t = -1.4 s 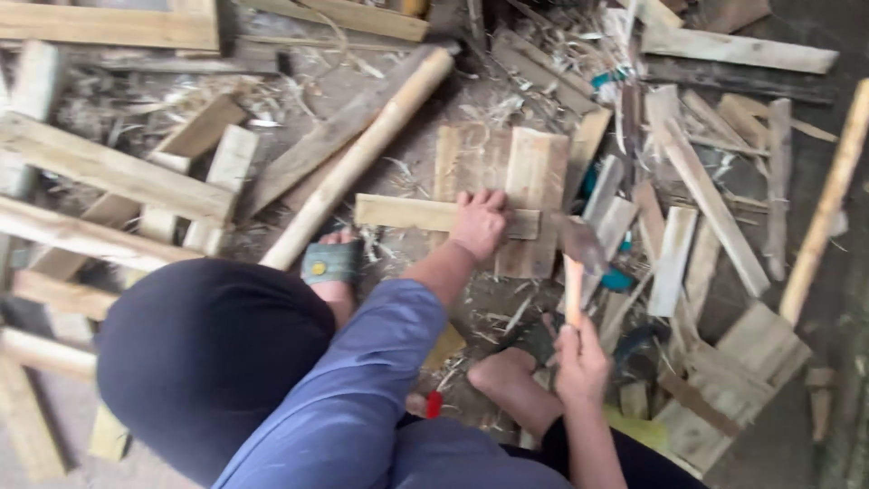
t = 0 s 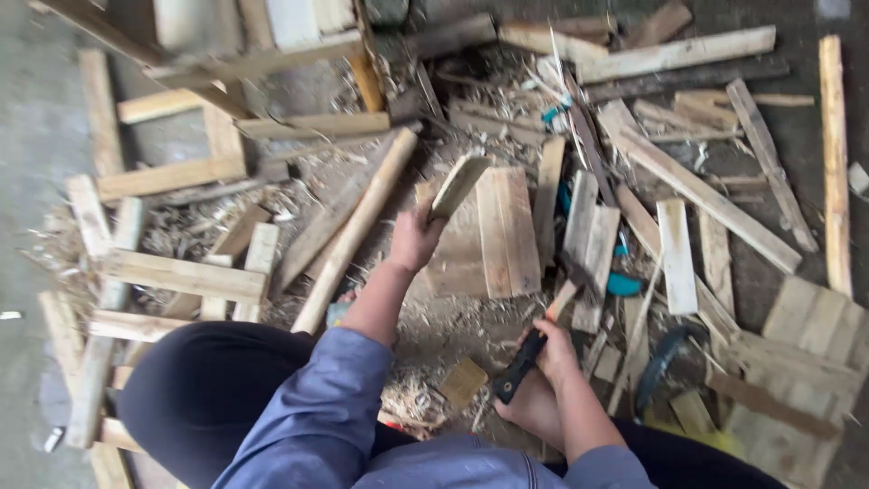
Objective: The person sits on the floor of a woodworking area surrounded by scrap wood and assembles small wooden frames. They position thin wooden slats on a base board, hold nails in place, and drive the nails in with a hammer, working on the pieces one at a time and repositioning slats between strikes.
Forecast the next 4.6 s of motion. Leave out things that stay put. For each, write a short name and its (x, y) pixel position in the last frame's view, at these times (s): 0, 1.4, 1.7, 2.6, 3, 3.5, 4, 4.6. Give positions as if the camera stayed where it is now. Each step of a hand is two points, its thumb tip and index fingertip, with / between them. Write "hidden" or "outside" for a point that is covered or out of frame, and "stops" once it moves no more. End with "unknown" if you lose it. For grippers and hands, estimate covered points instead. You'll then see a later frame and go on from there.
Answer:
pale wooden slat with nails: (455, 190) (408, 227) (411, 234) (441, 289) (482, 318) (674, 327) (737, 310) (700, 281)
claw hammer with black grip: (547, 323) (489, 343) stops
left hand: (444, 222)/(440, 198) (391, 206)/(398, 196) (395, 213)/(399, 198) (415, 261)/(414, 271) (437, 280)/(452, 296) (267, 418)/(286, 420) (296, 368)/(304, 357) (292, 164)/(301, 112)
right hand: (535, 322)/(538, 321) (474, 327)/(465, 311) (470, 328)/(464, 314) (481, 345)/(485, 313) (517, 366)/(525, 345) (495, 424)/(506, 429) (508, 394)/(515, 398) (844, 356)/(813, 328)

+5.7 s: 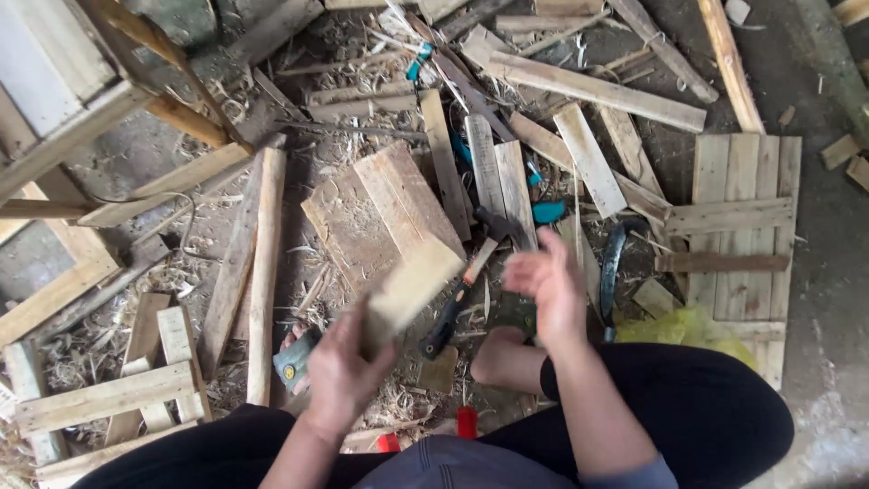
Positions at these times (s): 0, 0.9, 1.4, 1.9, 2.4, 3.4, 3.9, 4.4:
pale wooden slat with nails: (405, 292) (355, 261) (338, 261) (335, 258) (346, 254) (372, 282) (376, 283) (393, 272)
weathered grey-white wooden slat: (515, 194) (520, 192) (529, 184) (422, 204) (419, 204) (398, 192) (394, 189) (407, 180)
left hand: (384, 334)/(365, 290) (364, 318)/(327, 279) (354, 319)/(310, 278) (351, 316)/(309, 277) (355, 313)/(320, 275) (375, 294)/(377, 261) (383, 295)/(381, 262) (398, 288)/(395, 255)
right hand: (563, 252)/(539, 227) (538, 242)/(546, 236) (553, 227)/(558, 224) (467, 251)/(467, 237) (457, 256)/(460, 245) (458, 251)/(456, 238) (454, 247)/(451, 237) (462, 242)/(465, 230)

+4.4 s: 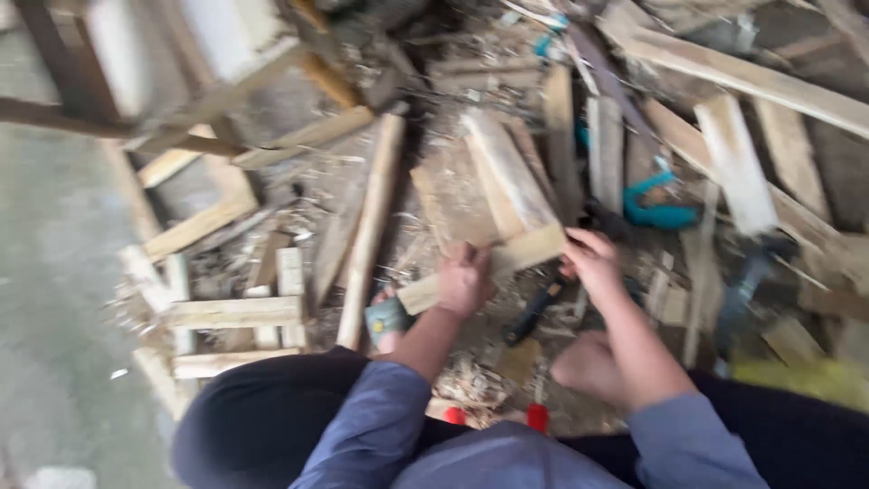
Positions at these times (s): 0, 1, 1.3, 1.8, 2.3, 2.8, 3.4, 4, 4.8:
left hand: (488, 285)/(489, 250) (491, 277)/(496, 242) (490, 275)/(495, 242) (486, 272)/(490, 240) (485, 271)/(489, 236) stops
right hand: (563, 246)/(569, 234) (555, 266)/(576, 236) (553, 267)/(577, 237) (550, 259)/(576, 230) (547, 260)/(574, 230) (546, 259)/(573, 229) stops

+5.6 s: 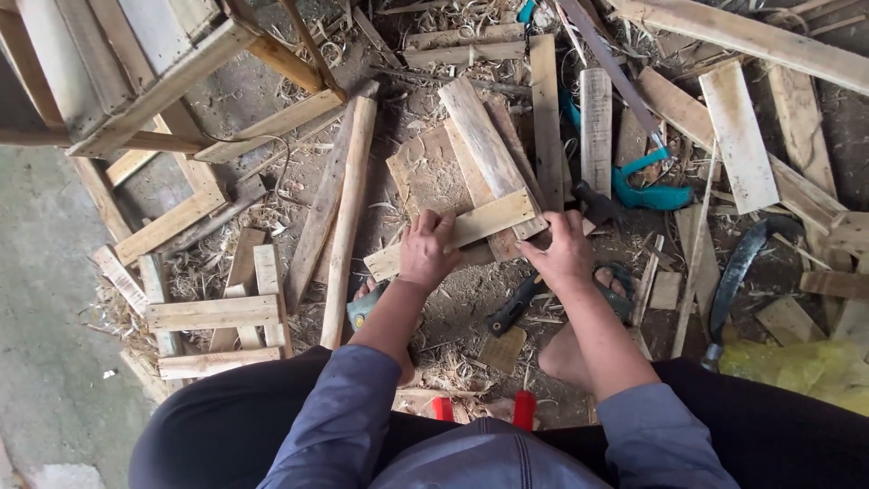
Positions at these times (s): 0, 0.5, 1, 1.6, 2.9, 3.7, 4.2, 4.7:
right hand: (522, 244)/(545, 218) (525, 238)/(552, 210) (530, 241)/(555, 212) (531, 243)/(557, 213) (507, 239)/(531, 199) (509, 240)/(529, 195) (507, 242)/(533, 194) (529, 274)/(558, 260)

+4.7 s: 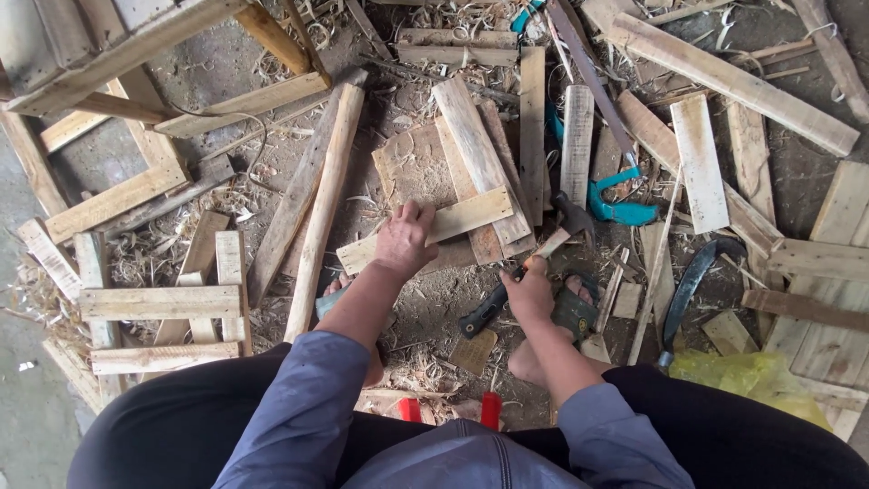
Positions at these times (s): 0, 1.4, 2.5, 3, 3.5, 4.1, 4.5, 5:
pale wooden slat with nails: (428, 228) (431, 227) (441, 211) (440, 208) (424, 219) (419, 221) stops
claw hammer with black grip: (523, 272) (516, 293) (516, 293) (516, 293) (516, 293) (516, 293) (542, 273) (554, 281)
weathered grey-white wooden slat: (481, 160) (476, 161) (496, 143) (499, 140) (478, 152) (469, 163) stops
left hand: (431, 250)/(430, 212) (437, 249)/(431, 210) (443, 233)/(442, 198) (434, 223)/(436, 194) (433, 238)/(427, 203) (427, 239)/(425, 206) (424, 239)/(420, 212) (424, 242)/(420, 211)
right hand: (505, 270)/(533, 260) (514, 215)/(529, 200) (521, 209)/(528, 192) (531, 209)/(536, 185) (514, 216)/(512, 194) (536, 219)/(534, 189) (532, 278)/(563, 268) (552, 275)/(574, 271)

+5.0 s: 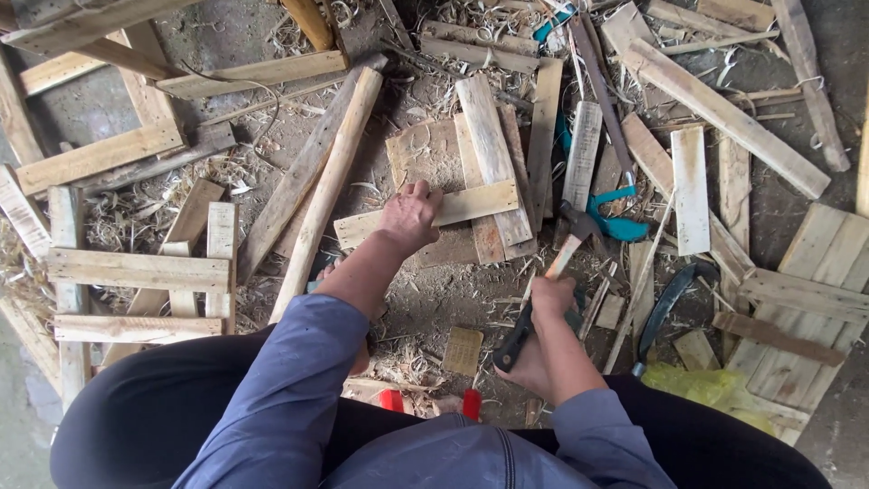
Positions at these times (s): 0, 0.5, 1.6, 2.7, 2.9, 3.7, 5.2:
claw hammer with black grip: (549, 285) (595, 251) (556, 255) (542, 253) (549, 246) (556, 251) (530, 262)
right hand: (541, 280)/(560, 280) (584, 258)/(592, 262) (568, 277)/(580, 247) (547, 266)/(553, 235) (554, 261)/(565, 227) (555, 266)/(561, 229) (544, 282)/(546, 248)

